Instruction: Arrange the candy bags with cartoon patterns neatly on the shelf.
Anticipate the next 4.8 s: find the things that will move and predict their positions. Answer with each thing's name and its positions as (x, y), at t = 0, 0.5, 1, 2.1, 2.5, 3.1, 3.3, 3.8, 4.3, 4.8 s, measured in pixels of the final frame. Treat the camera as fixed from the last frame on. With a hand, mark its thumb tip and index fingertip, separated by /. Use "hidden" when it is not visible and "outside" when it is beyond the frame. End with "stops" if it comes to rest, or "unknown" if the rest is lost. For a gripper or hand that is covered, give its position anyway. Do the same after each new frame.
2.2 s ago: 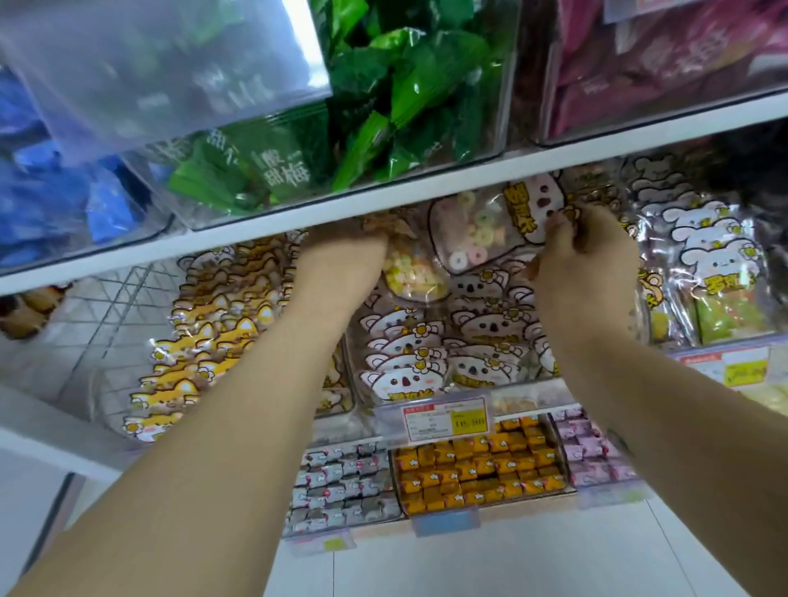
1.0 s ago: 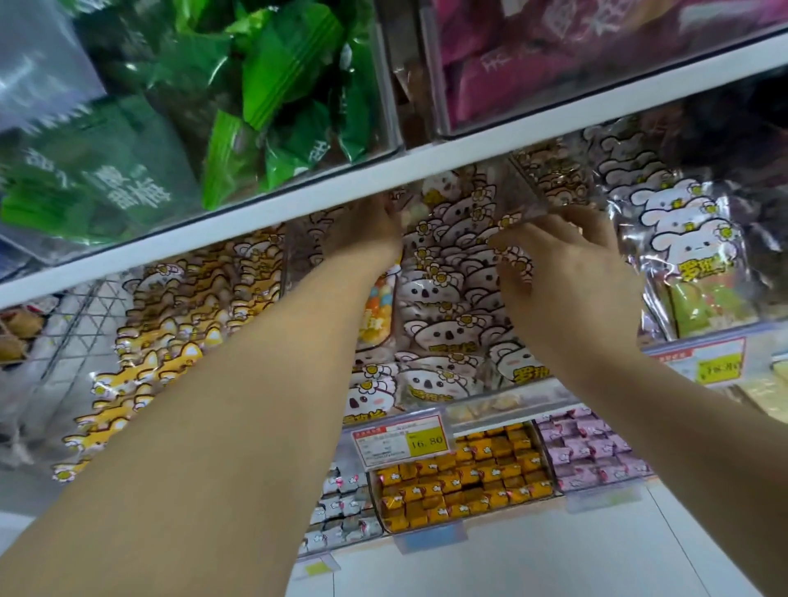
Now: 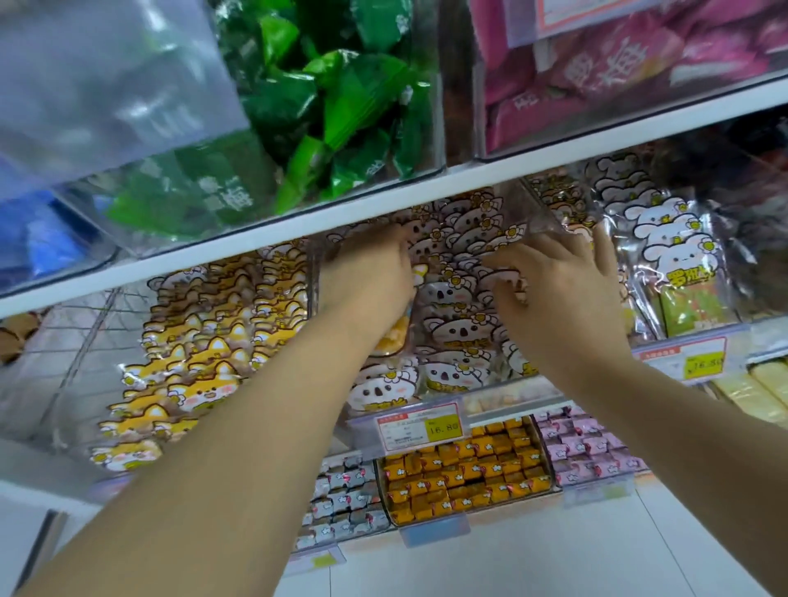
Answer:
orange dog candy bag: (398, 322) (352, 280) (233, 305) (228, 345) stops
koala candy bag: hidden hidden hidden hidden hidden (233, 253) (266, 273) (403, 249) (423, 226) (424, 225)
left hand: (399, 238)/(407, 232) (345, 350)/(355, 270) (227, 349)/(229, 293) (249, 240)/(251, 222) unknown
right hand: (495, 275)/(487, 262) (371, 303)/(360, 271) (242, 308)/(222, 274) (302, 317)/(291, 304) (297, 321)/(288, 304) (290, 318)/(279, 274) (289, 309)/(296, 245) (431, 277)/(432, 227) (520, 273)/(519, 257) (517, 273)/(516, 258)

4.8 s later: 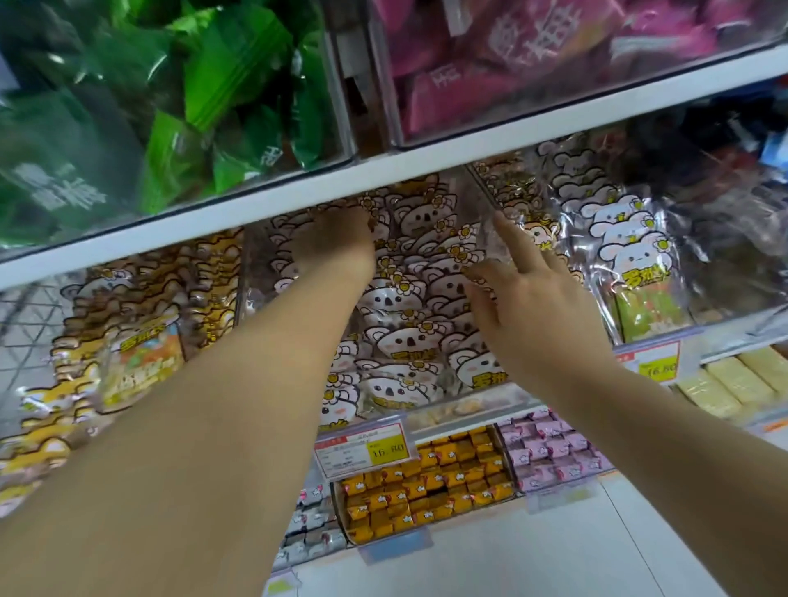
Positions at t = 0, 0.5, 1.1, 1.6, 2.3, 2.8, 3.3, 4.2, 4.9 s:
orange dog candy bag: (142, 358) (142, 358) (142, 358) (150, 354) (158, 354) (147, 354) (122, 293) (186, 236) (188, 226)
left hand: (344, 224)/(354, 230) (381, 237)/(380, 239) (382, 264)/(385, 249) (140, 349)/(151, 311) (152, 374)/(122, 307) (124, 391)/(118, 313) (114, 271)/(114, 283) (159, 224)/(162, 213) (173, 232)/(159, 222)
right hand: (466, 277)/(467, 260) (471, 279)/(474, 270) (467, 295)/(466, 282) (213, 393)/(216, 374) (224, 394)/(208, 360) (193, 388)/(221, 349) (224, 308)/(230, 286) (235, 297)/(231, 275) (233, 296)/(230, 269)

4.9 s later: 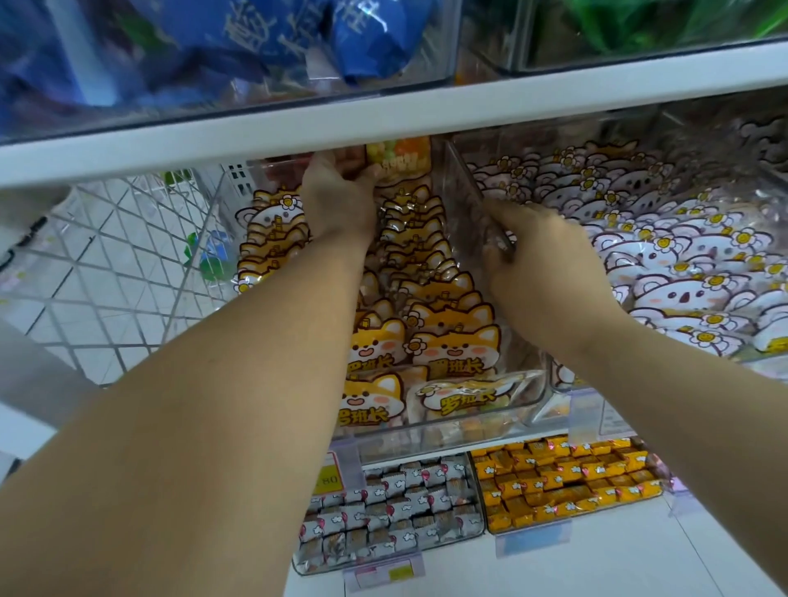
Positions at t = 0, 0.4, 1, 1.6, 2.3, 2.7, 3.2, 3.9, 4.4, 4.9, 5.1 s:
orange dog candy bag: (399, 156) (390, 152) (407, 165) (400, 172) (408, 187) (410, 182) hidden hidden hidden hidden hidden
orange dog candy bag: (612, 151) (612, 151) (612, 151) (612, 151) (612, 151) (612, 151) (612, 151) (613, 152) (615, 152) (633, 144) (665, 139)
left hand: (376, 163)/(357, 151) (368, 158)/(351, 148) (367, 176)/(373, 171) (360, 186)/(345, 196) (386, 189)/(394, 185) (372, 208)/(400, 164) (571, 195)/(602, 191) (645, 141)/(619, 132) (636, 162)/(605, 149) (637, 152)/(633, 125) (657, 170)/(670, 122)
right hand: (492, 227)/(477, 200) (494, 226)/(475, 199) (495, 232)/(476, 199) (495, 234)/(476, 194) (493, 233)/(476, 192) (494, 231)/(478, 189) (673, 217)/(649, 187) outside/(787, 165) outside/(785, 164) outside/(784, 167) outside

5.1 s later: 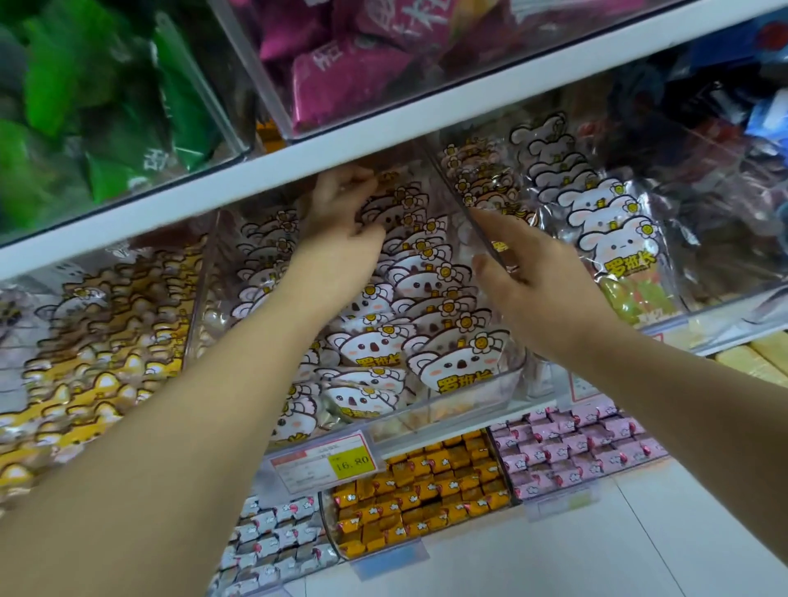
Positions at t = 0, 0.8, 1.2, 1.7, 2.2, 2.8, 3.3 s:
orange dog candy bag: (383, 181) (183, 292) (52, 361) (101, 343) (147, 338) (193, 334) (193, 334)
koala candy bag: (71, 308) (71, 308) (71, 308) (71, 308) (76, 306) (20, 311) outside
left hand: (367, 218)/(376, 167) (37, 384)/(70, 307) outside outside outside outside outside
right hand: (477, 247)/(460, 201) (186, 330)/(195, 283) outside (46, 361)/(49, 322) (85, 304)/(100, 292) (37, 286)/(37, 295) outside

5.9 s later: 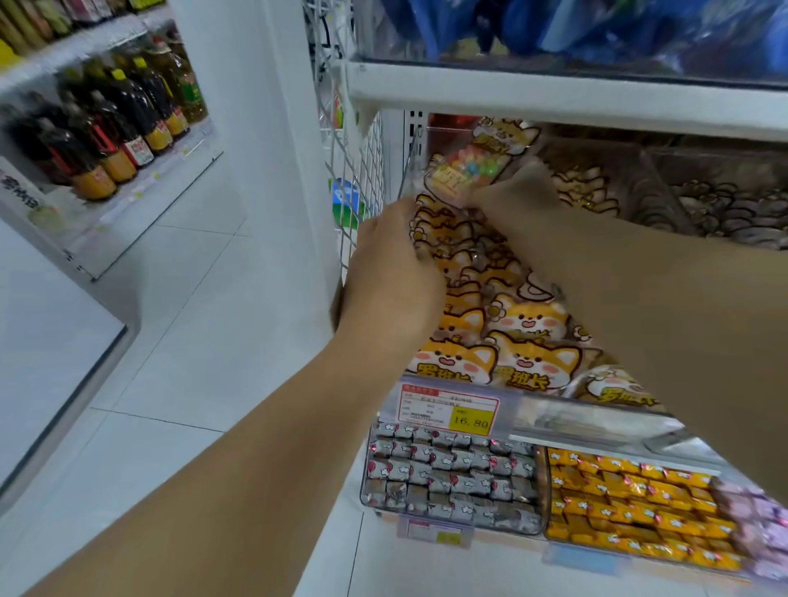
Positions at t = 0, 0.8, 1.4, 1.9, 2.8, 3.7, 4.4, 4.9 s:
orange dog candy bag: (480, 160) (467, 135) (455, 147) (451, 165) stops
koala candy bag: hidden hidden hidden hidden hidden hidden (594, 259) (666, 262)
left hand: (416, 239)/(414, 180) (418, 241)/(416, 177) (419, 245)/(414, 178) (418, 240)/(416, 178) (424, 248)/(419, 183) (424, 247)/(419, 185) (478, 272)/(503, 231) (659, 289)/(658, 241)
right hand: (462, 181)/(491, 169) (508, 143)/(501, 135) (483, 141)/(489, 152) (480, 159)/(478, 157) (445, 189)/(468, 218) (416, 231)/(447, 196) (558, 270)/(547, 255) (688, 349)/(654, 288)

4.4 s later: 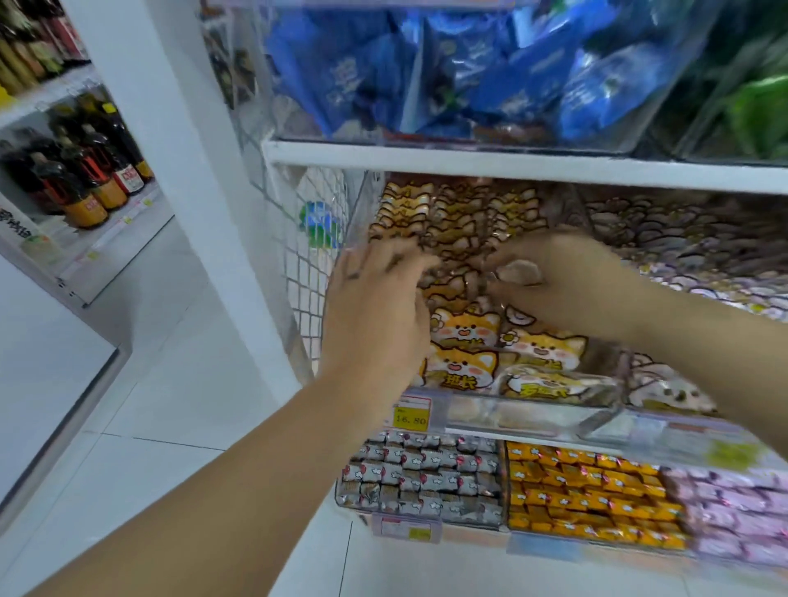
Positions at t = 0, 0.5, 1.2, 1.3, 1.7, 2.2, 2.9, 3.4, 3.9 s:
koala candy bag: (515, 272) (568, 274) outside outside outside outside outside (735, 199) outside
left hand: (413, 288)/(435, 252) (563, 297)/(565, 256) outside outside outside outside outside (746, 193)/(707, 202) (784, 172)/(773, 182)
right hand: (483, 283)/(480, 270) (587, 346)/(560, 296) outside outside outside outside outside outside outside

